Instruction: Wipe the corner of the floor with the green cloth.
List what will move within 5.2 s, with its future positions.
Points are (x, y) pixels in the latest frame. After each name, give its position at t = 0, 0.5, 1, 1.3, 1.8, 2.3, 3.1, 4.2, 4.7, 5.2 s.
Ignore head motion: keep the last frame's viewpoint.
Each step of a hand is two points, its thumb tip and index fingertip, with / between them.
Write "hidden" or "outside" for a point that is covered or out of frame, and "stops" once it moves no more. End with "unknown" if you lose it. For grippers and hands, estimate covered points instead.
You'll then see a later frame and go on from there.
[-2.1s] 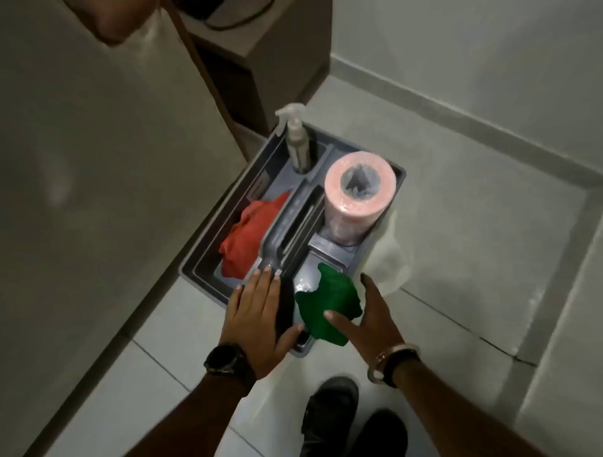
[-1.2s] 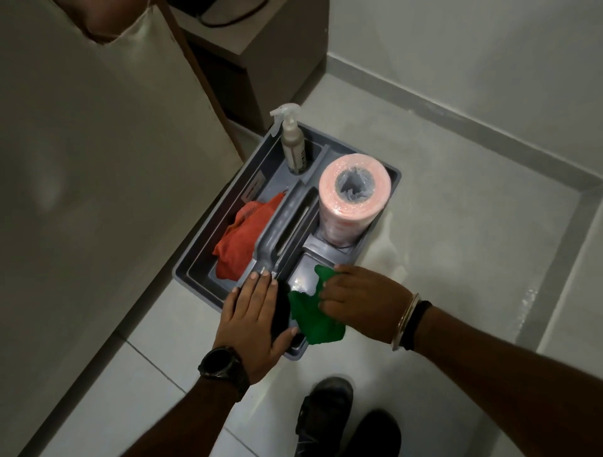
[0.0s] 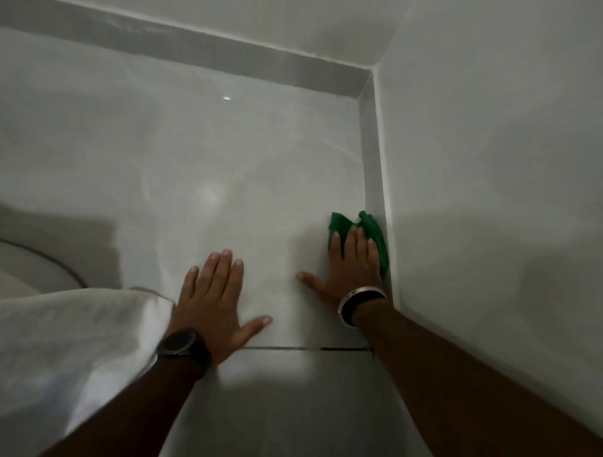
green cloth: (356, 236) (348, 231) (349, 323) (345, 300) (339, 192) (346, 294) (344, 302) (346, 350) (355, 417) (351, 314)
right hand: (301, 274)/(338, 233) (323, 250)/(346, 222) (324, 347)/(352, 318) (320, 320)/(349, 292) (324, 215)/(343, 191) (333, 323)/(351, 298) (322, 329)/(347, 297) (336, 386)/(351, 355) (334, 429)/(374, 400) (324, 335)/(349, 315)

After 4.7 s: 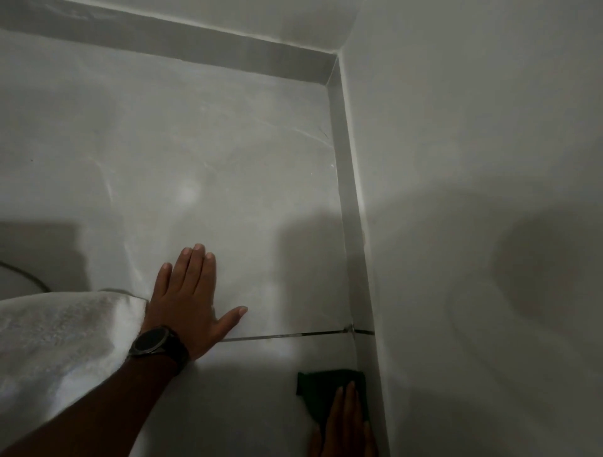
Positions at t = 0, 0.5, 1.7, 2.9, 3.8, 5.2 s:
green cloth: (331, 393) (326, 300) (331, 405) (312, 154) (327, 370) (322, 318)
right hand: (315, 408)/(352, 377) (304, 321)/(328, 300) (316, 427)/(340, 381) (307, 173)/(317, 152) (304, 392)/(334, 361) (307, 346)/(329, 320)

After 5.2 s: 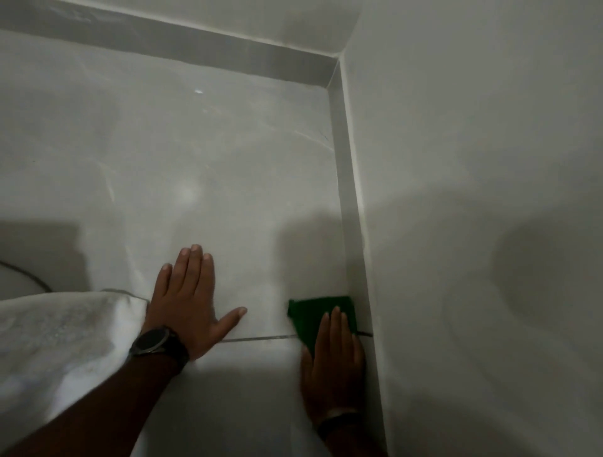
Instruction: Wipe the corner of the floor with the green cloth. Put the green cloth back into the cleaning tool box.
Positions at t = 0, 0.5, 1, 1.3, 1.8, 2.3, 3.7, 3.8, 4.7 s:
green cloth: (321, 319) (324, 366) (309, 188) (303, 229) (307, 383) (317, 265) (301, 320) (300, 322) hidden
right hand: (307, 346)/(328, 321) (305, 388)/(327, 360) (295, 209)/(315, 188) (290, 251)/(308, 227) (290, 408)/(316, 381) (299, 285)/(322, 261) (299, 351)/(297, 324) (308, 349)/(302, 328) unknown

